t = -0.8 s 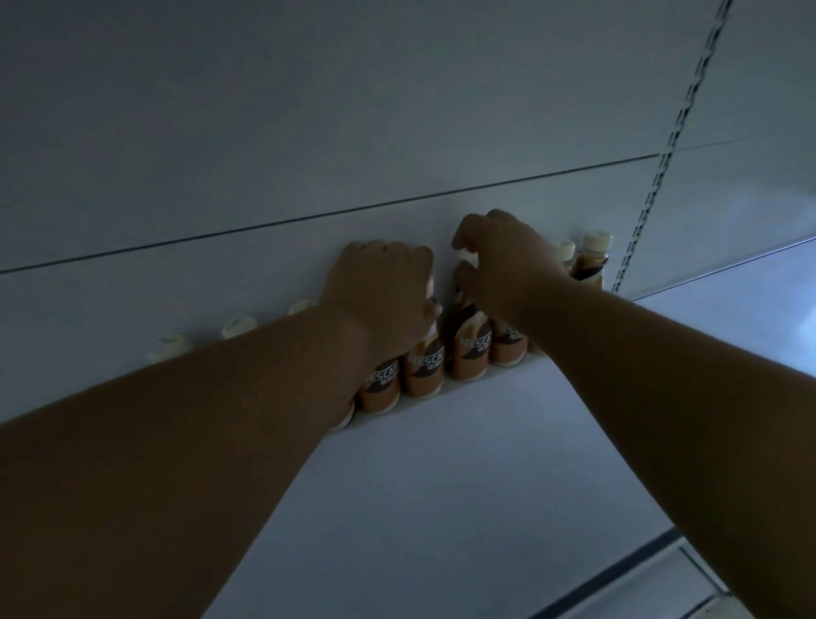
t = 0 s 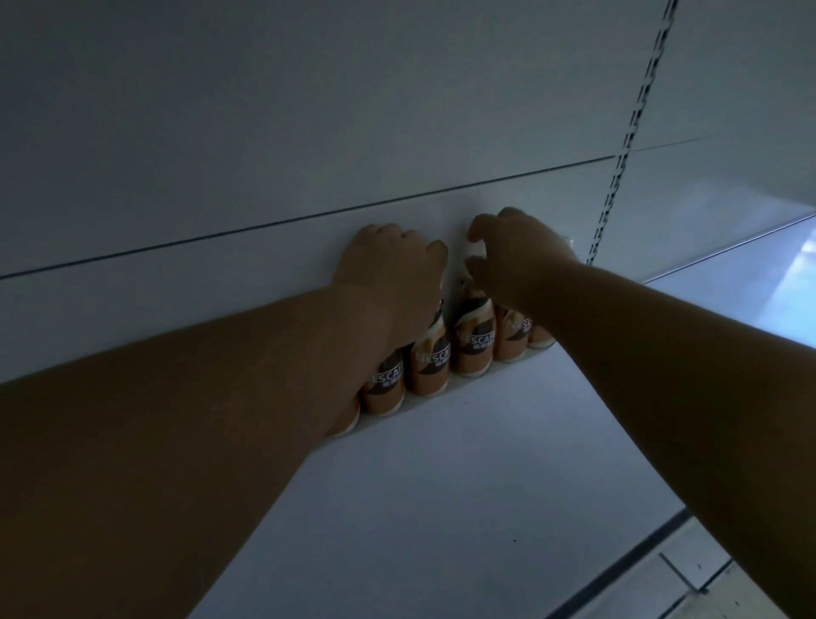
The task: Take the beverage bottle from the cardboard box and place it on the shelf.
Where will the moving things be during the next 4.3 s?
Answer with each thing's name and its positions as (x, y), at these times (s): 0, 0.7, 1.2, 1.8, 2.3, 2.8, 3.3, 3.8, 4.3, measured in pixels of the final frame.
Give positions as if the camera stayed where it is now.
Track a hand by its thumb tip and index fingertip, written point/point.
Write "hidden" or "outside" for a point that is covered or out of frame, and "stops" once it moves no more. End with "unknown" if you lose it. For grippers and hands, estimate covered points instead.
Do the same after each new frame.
Nescafe coffee bottle with white cap: (430, 345) (426, 350) (429, 352) (435, 362) stops
Nescafe coffee bottle with white cap: (513, 329) (513, 329) (513, 329) (524, 311) (512, 321) (515, 322) (520, 320) (513, 297) (513, 297)
Nescafe coffee bottle with white cap: (542, 332) (542, 332) (542, 332) (555, 306) (549, 302) stops
left hand: (441, 281)/(426, 257) (445, 294)/(430, 274) (440, 289)/(432, 275) (538, 250)/(524, 229) (525, 253)/(514, 247) (517, 262)/(512, 249) (528, 257)/(513, 245) (483, 273)/(492, 242) (326, 438)/(325, 412)
right hand: (465, 255)/(469, 233) (459, 278)/(450, 257) (459, 277)/(455, 250) (547, 262)/(535, 224) (544, 241)/(540, 230) (545, 260)/(529, 233) (536, 249)/(541, 230) (542, 263)/(557, 240) (432, 340)/(445, 319)

